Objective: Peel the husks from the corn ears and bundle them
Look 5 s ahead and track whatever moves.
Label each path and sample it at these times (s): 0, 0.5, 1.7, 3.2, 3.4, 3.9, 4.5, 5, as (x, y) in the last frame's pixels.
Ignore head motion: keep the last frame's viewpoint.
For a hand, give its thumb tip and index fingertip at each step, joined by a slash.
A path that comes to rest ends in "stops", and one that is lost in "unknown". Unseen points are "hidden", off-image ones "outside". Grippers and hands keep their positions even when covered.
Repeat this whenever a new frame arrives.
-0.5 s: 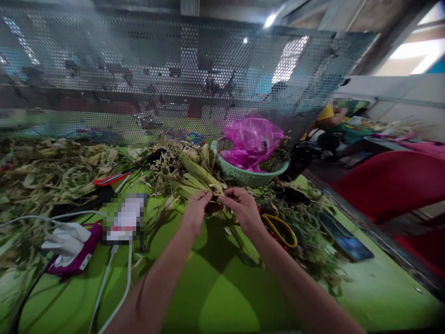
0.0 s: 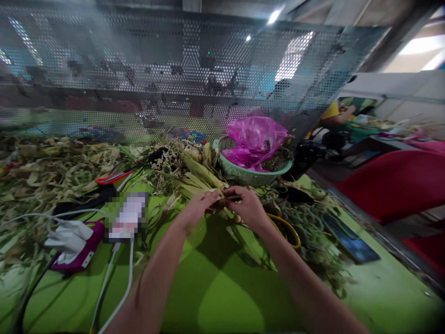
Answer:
left hand: (220, 194)/(224, 200) (223, 197)/(220, 203) (228, 197)/(225, 199) (212, 190)/(211, 191) (211, 189)/(212, 190) (214, 189)/(214, 190) (211, 187)/(209, 188) (204, 182)/(203, 183)
right hand: (220, 201)/(221, 195) (227, 195)/(230, 191) (227, 192)/(230, 196) (214, 204)/(215, 200) (216, 202)/(216, 198) (217, 202)/(216, 198) (215, 206)/(220, 203) (215, 208)/(216, 199)

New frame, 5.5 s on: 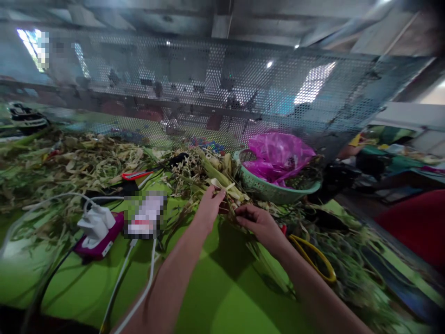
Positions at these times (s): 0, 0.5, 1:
left hand: (228, 190)/(226, 192) (240, 198)/(236, 201) (242, 200)/(239, 204)
right hand: (234, 218)/(235, 214) (246, 205)/(245, 211) (246, 206)/(244, 210)

